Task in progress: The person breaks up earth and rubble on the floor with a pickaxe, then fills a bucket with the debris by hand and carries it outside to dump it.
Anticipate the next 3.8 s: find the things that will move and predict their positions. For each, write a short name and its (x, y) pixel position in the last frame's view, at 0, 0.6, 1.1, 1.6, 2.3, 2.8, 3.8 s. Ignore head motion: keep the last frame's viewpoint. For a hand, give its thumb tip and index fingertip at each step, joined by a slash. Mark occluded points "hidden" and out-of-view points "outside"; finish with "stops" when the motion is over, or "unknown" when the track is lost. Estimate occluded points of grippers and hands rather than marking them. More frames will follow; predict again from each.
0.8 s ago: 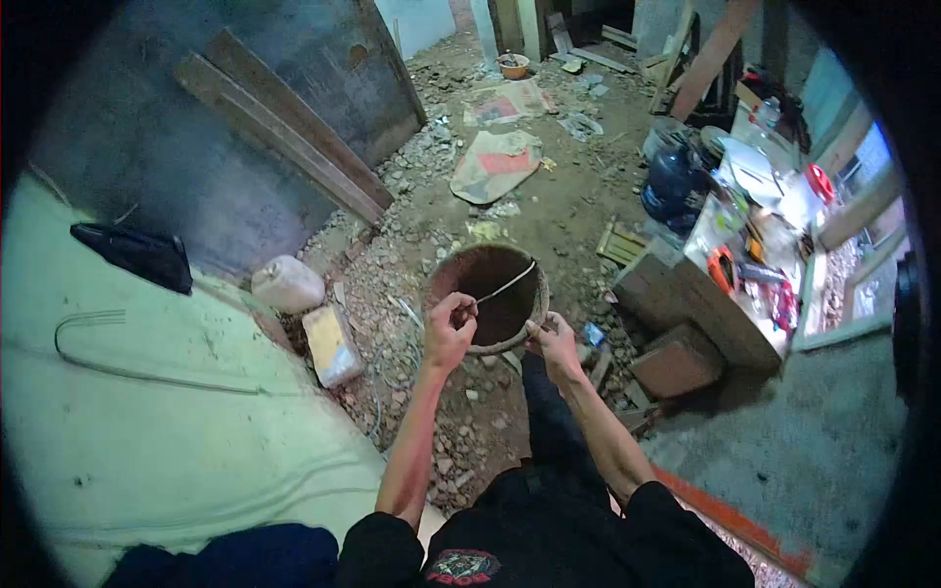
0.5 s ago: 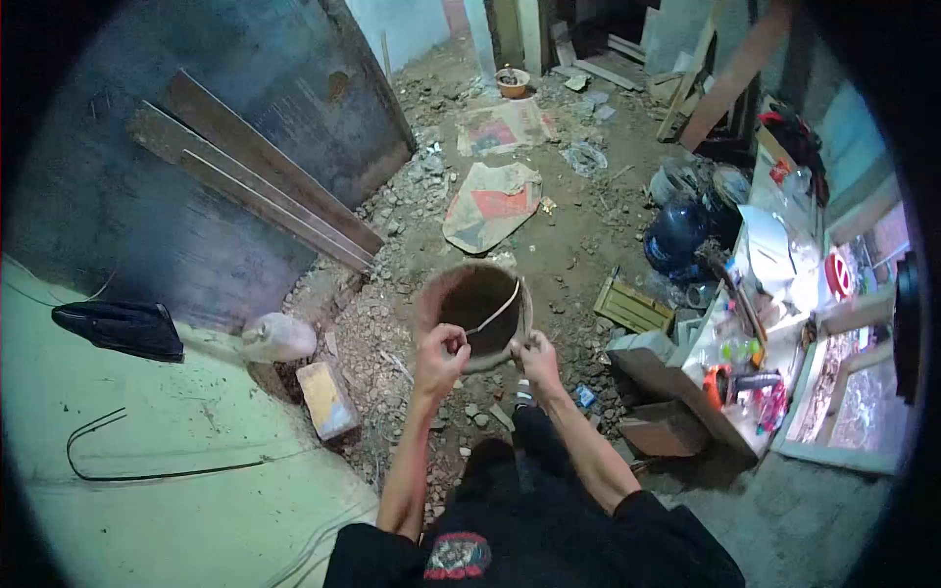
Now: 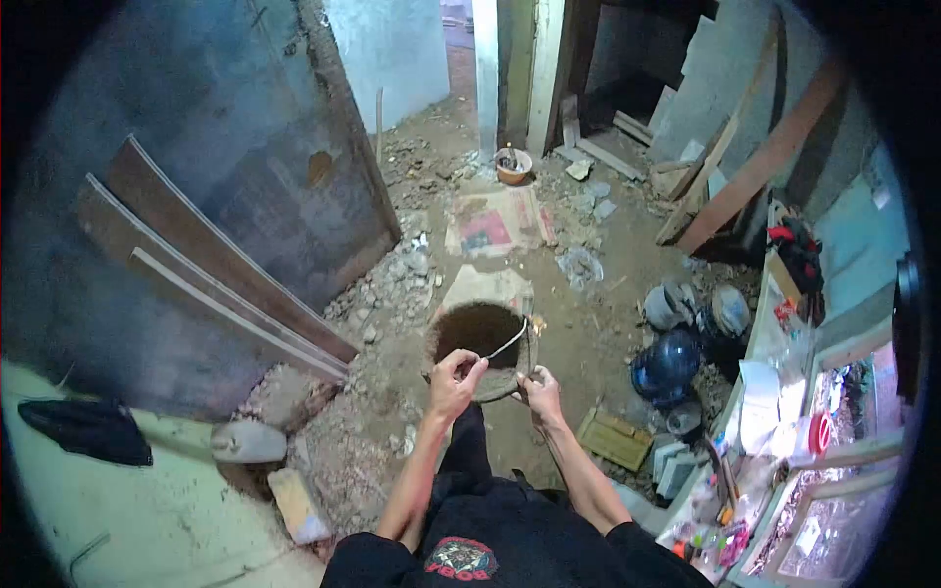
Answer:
mud-caked bucket with wire handle: (479, 348) (471, 157) (453, 87) (420, 60) (381, 54) (379, 62) (412, 94)
left hand: (484, 361)/(480, 363) (480, 150)/(479, 150) (458, 75)/(458, 77) (424, 49)/(423, 51) (390, 43)/(388, 43) (383, 43)/(381, 46) (410, 78)/(410, 82)
right hand: (519, 372)/(526, 368) (503, 182)/(507, 184) (479, 101)/(481, 101) (444, 70)/(445, 71) (401, 56)/(402, 59) (396, 63)/(394, 67) (411, 94)/(408, 98)

